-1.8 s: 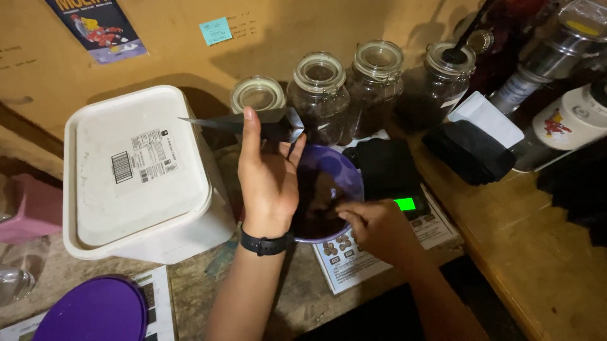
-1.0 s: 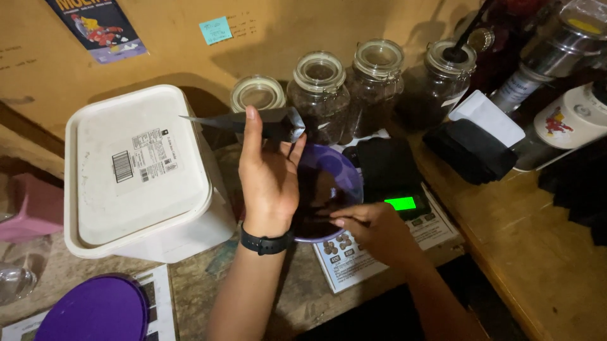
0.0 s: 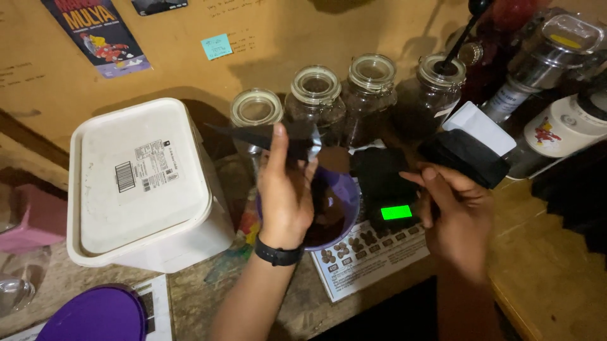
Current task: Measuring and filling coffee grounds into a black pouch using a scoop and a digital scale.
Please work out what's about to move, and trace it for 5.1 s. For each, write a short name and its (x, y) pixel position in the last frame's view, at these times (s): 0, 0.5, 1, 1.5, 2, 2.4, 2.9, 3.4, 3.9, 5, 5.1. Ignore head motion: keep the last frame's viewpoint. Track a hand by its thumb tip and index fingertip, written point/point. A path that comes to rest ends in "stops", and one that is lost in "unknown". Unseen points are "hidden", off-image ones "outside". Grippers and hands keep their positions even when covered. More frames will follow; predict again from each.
black foil-lined pouch: (287, 141) (299, 142) (283, 139) (270, 140) (268, 139) (272, 139) (298, 143) (284, 145) (281, 143) (288, 141) (287, 141)
black long-handled scoop: (370, 169) (351, 162) (390, 184) (332, 220) (347, 216) (363, 192) (371, 161) (399, 184) (347, 209) stops
left hand: (277, 117)/(280, 126) (287, 131)/(296, 133) (268, 130)/(277, 117) (252, 122)/(271, 124) (248, 124)/(267, 125) (253, 122)/(272, 123) (288, 135)/(300, 132) (271, 135)/(280, 122) (267, 133)/(285, 123) (275, 133)/(291, 119) (275, 133)/(287, 119)
right hand: (425, 169)/(413, 163) (377, 182)/(366, 177) (431, 209)/(428, 202) (345, 223)/(337, 220) (360, 207)/(360, 202) (405, 195)/(401, 187) (405, 177)/(403, 172) (441, 211)/(437, 203) (356, 213)/(354, 206) (401, 328)/outside (385, 317)/(394, 334)

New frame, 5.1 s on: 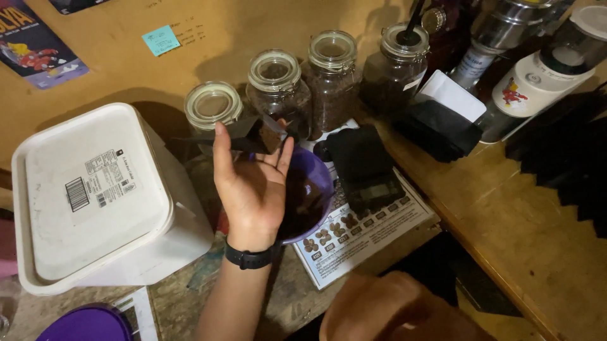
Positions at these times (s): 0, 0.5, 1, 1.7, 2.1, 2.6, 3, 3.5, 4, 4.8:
black foil-lined pouch: (240, 135) (255, 139) (304, 151) (334, 148) (329, 149) (339, 156) (340, 158) (350, 165) (357, 171) (350, 258)
left hand: (221, 130)/(239, 112) (229, 131)/(257, 113) (273, 132)/(324, 132) (277, 138)/(371, 171) (299, 150)/(288, 127) (314, 156)/(312, 148) (305, 154)/(305, 147) (314, 160)/(313, 150) (324, 173)/(325, 170) (352, 276)/(332, 287)
right hand: (359, 304)/(369, 319) (312, 181)/(317, 163) (345, 155)/(340, 147) (388, 149)/(372, 150) (388, 142)/(367, 159) (382, 154)/(365, 167) (385, 158)/(378, 164) (392, 162)/(387, 172) (396, 179)/(402, 166) (381, 263)/(379, 262)

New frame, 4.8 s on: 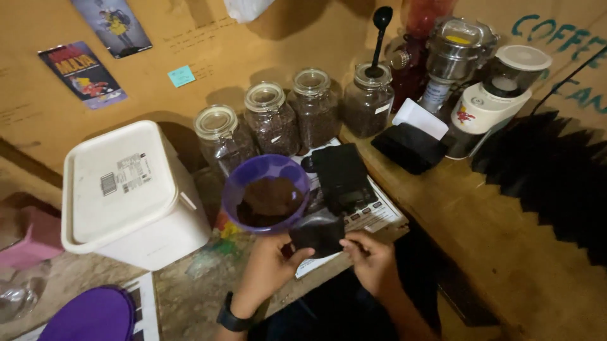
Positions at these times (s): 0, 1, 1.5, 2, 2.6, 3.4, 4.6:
black foil-lined pouch: (317, 235) (303, 248) (304, 253) (305, 252) (304, 254) (300, 260) (284, 257)
left hand: (316, 247)/(300, 256) (289, 267)/(291, 268) (293, 272)/(297, 274) (292, 270)/(294, 269) (292, 270)/(293, 268) (313, 279)/(300, 252) (306, 265)/(287, 243)
right hand: (343, 242)/(343, 242) (325, 254)/(326, 250) (328, 251)/(324, 253) (327, 253)/(323, 250) (323, 256)/(322, 254) (321, 260)/(318, 257) (321, 245)/(318, 237)

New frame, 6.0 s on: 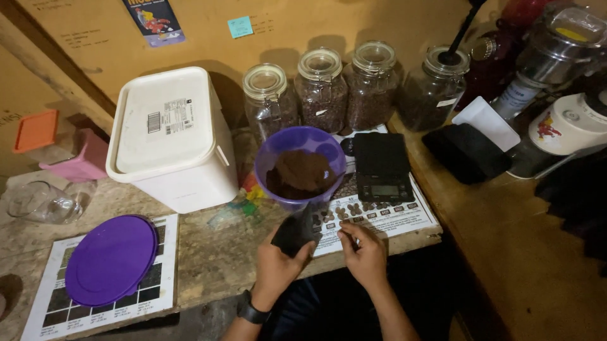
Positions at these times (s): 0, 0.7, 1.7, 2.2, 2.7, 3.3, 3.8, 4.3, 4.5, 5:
black foil-lined pouch: (297, 231) (307, 233) (393, 140) (391, 138) (392, 135) (391, 134) (368, 146) (311, 153) (313, 143) (261, 113)
left hand: (312, 242)/(297, 222) (320, 247)/(308, 225) (333, 252)/(331, 233) (335, 252)/(332, 228) (335, 253)/(332, 229) (334, 248)/(331, 228) (319, 189)/(306, 158) (336, 167)/(295, 113) (327, 154)/(300, 105) (278, 129)/(263, 78)
right hand: (340, 234)/(340, 227) (341, 234)/(341, 227) (411, 142)/(409, 152) (401, 147)/(410, 148) (400, 147)/(410, 134) (402, 142)/(405, 152) (380, 154)/(380, 171) (320, 168)/(326, 164) (316, 164)/(321, 156) (331, 172)/(337, 173)

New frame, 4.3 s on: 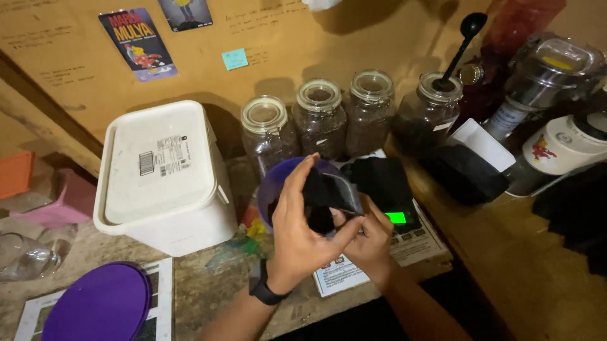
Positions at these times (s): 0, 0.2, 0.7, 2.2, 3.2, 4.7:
black foil-lined pouch: (327, 197) (328, 185) (274, 158) (316, 178) (296, 168) (309, 171)
black long-handled scoop: hidden hidden (345, 207) (339, 186) (382, 173) (366, 171)
left hand: (359, 214)/(313, 159) (347, 199)/(318, 150) (292, 175)/(275, 122) (317, 203)/(325, 145) (299, 191)/(297, 136) (311, 194)/(310, 139)
right hand: (336, 210)/(341, 204) (330, 205)/(334, 196) (341, 207)/(346, 207) (344, 190)/(341, 183) (419, 180)/(419, 175) (396, 170)/(390, 169)

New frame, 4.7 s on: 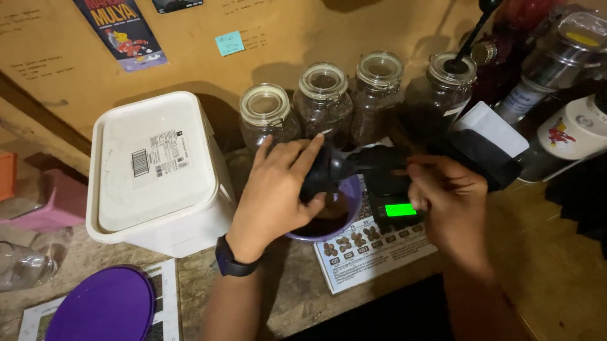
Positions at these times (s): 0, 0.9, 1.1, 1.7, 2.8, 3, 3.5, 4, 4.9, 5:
black foil-lined pouch: (320, 171) (312, 167) (335, 181) (332, 178) (308, 168) (301, 164) (308, 164) (354, 165) (414, 147) (414, 147)
black long-handled scoop: (379, 168) (375, 171) (356, 179) (360, 175) (375, 168) (381, 177) (332, 226) hidden hidden hidden
left hand: (322, 195)/(321, 136) (315, 191)/(310, 130) (336, 206)/(338, 143) (333, 204)/(336, 142) (310, 190)/(308, 132) (305, 186)/(296, 128) (316, 185)/(301, 127) (373, 177)/(342, 131) (428, 159)/(395, 107) (430, 160)/(393, 107)
right hand: (415, 168)/(409, 167) (408, 184)/(406, 179) (371, 187)/(366, 179) (391, 176)/(383, 176) (416, 173)/(409, 166) (420, 185)/(420, 178) (339, 245)/(345, 228) (357, 258)/(364, 266) (359, 253)/(365, 261) (360, 253)/(365, 260)

